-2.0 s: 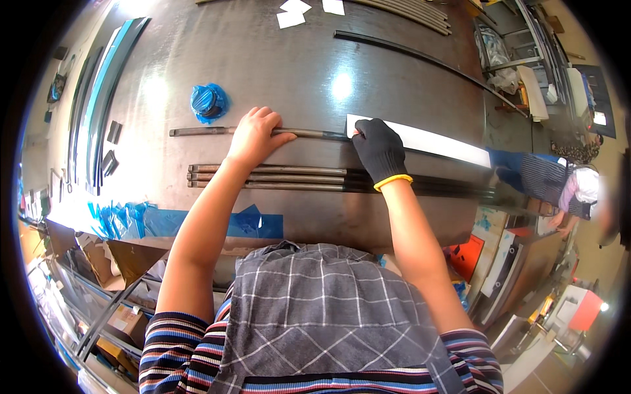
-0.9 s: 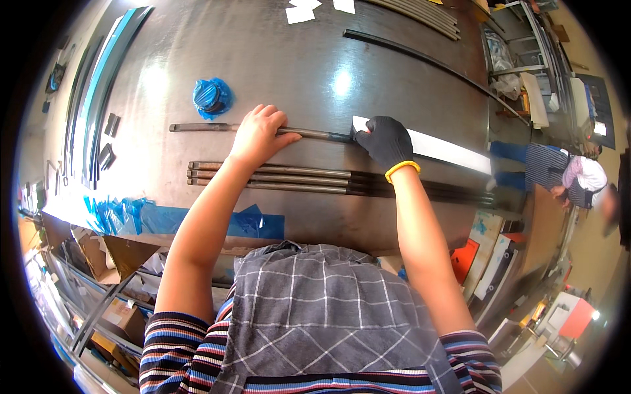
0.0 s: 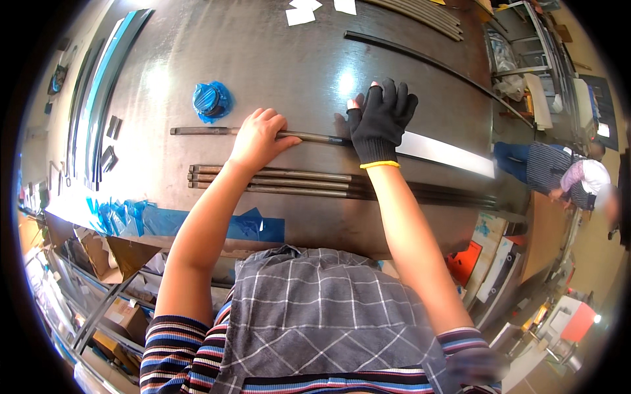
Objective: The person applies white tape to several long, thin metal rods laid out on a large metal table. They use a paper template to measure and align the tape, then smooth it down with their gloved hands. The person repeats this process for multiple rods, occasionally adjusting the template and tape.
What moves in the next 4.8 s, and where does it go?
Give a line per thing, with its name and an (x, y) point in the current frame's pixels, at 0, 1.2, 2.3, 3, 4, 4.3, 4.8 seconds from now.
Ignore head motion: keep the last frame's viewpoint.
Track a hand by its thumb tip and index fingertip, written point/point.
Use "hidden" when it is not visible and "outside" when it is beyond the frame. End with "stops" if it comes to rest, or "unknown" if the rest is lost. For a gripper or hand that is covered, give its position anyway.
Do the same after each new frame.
small black tape square with white backing: hidden (117, 147) (243, 203) (316, 219) (319, 220) (318, 218) (312, 223)
small translucent adhesive tape piece: hidden hidden hidden (373, 233) (347, 230) (339, 229) hidden
right hand: (353, 104)/(373, 90) (366, 216)/(360, 209) (370, 239)/(383, 236) (378, 232)/(382, 233) (321, 242)/(323, 239) (338, 236)/(345, 225) (319, 234)/(326, 226)

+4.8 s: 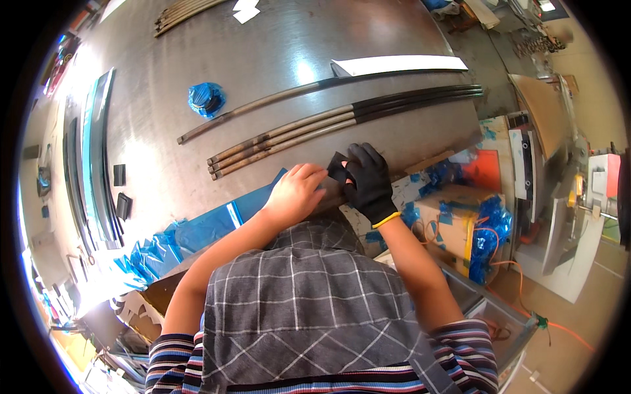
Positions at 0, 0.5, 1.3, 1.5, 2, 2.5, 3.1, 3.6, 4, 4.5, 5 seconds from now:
small black tape square with white backing: (337, 167) (339, 169) (310, 183) (310, 173) (314, 146) (324, 78) (325, 71) (325, 72) stops
small blue protective film piece: hidden hidden (310, 184) (257, 178) hidden hidden hidden hidden hidden hidden hidden
left hand: (318, 192)/(326, 169) (332, 173)/(337, 165) (301, 186)/(298, 181) (246, 185)/(243, 182) (261, 164)/(257, 154) (315, 84)/(309, 86) (312, 79)/(307, 80) stops
right hand: (348, 176)/(351, 164) (339, 175)/(346, 162) (320, 190)/(316, 171) (321, 182)/(318, 174) (325, 157)/(314, 162) (374, 104)/(366, 104) (373, 71)/(367, 74) (368, 62)/(362, 66) (367, 63)/(361, 67) (348, 79)/(352, 60) (332, 87)/(338, 60)

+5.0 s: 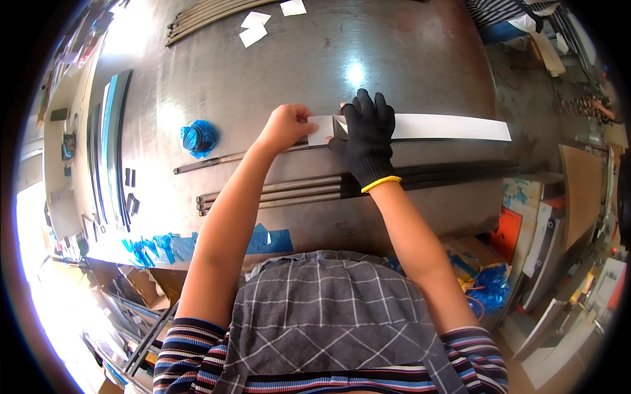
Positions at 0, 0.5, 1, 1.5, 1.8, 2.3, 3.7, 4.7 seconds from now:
long thin metal rod with black tape: (323, 146) (323, 146) (300, 144) (293, 149) (306, 142) (296, 145) (304, 148) (302, 151)
left hand: (314, 128)/(309, 123) (314, 127)/(307, 116) (287, 153)/(278, 145) (291, 154)/(282, 149) (293, 148)/(284, 142) (292, 151)/(283, 145) (292, 156)/(284, 151) (291, 157)/(282, 154)
right hand: (334, 137)/(345, 108) (335, 136)/(345, 109) (298, 113)/(308, 85) (287, 125)/(297, 94) (314, 95)/(331, 70) (292, 119)/(297, 93) (323, 140)/(325, 141) (327, 129)/(337, 126)

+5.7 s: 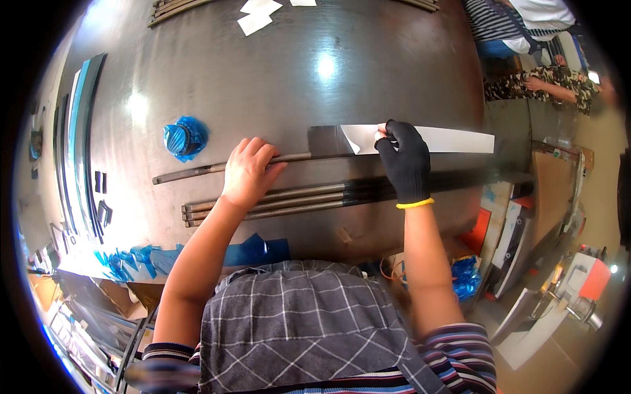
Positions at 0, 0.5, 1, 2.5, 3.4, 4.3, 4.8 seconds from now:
long white backing paper strip: (430, 140) (436, 148) (394, 138) stops
small translucent adhesive tape piece: (344, 235) (344, 235) (344, 235) (342, 111) (341, 119) stops
right hand: (378, 135)/(384, 128) (377, 135)/(382, 123) (366, 152)/(380, 143) (353, 104)/(357, 108) (348, 108)/(355, 110) (353, 114)/(361, 116) (350, 110)/(358, 115)

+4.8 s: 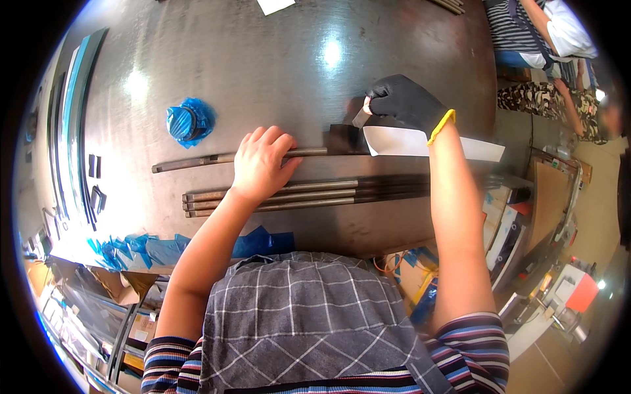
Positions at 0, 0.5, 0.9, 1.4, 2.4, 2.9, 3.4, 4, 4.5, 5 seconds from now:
long thin metal rod with black tape: (324, 150) (324, 150) (324, 150) (324, 146) (320, 143) (300, 139) (274, 144) (304, 138) (288, 144) (298, 135)
small translucent adhesive tape piece: (362, 116) (367, 112) (353, 116) (355, 118) (381, 94) stops
right hand: (370, 105)/(377, 110) (374, 101)/(381, 105) (361, 104)/(368, 106) (363, 108)/(368, 107) (401, 106)/(415, 91) (418, 118)/(442, 109) (484, 132)/(499, 125) (363, 131)/(392, 105) (469, 135)/(482, 126) (404, 147)/(429, 118)

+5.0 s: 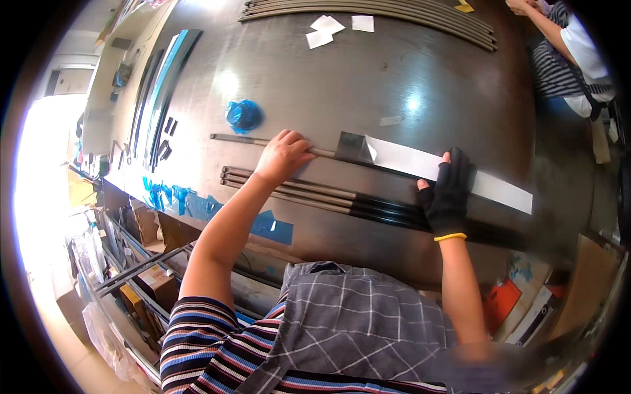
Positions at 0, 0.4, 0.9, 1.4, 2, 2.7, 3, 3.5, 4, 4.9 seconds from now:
long thin metal rod with black tape: (340, 158) (348, 152) (356, 164) stops
long white backing paper strip: (434, 166) (434, 166) (457, 172) (463, 175) (456, 130) (490, 123) (495, 131) (494, 125) (490, 85) hidden
left hand: (309, 157)/(308, 147) (322, 146)/(321, 131) (372, 148)/(371, 144) (395, 128)/(394, 125) (446, 53)/(441, 48) (506, 183)/(523, 178) (514, 179)/(515, 181) (520, 182)/(520, 181) (533, 48)/(535, 47) (177, 130)/(174, 121)
right hand: (421, 182)/(448, 154) (423, 176)/(451, 150) (379, 171)/(404, 139) (383, 171)/(408, 142) (468, 194)/(493, 177) (503, 202)/(524, 194) (504, 203)/(520, 198) (513, 207)/(530, 204) (510, 245)/(525, 244) (366, 218)/(395, 203)

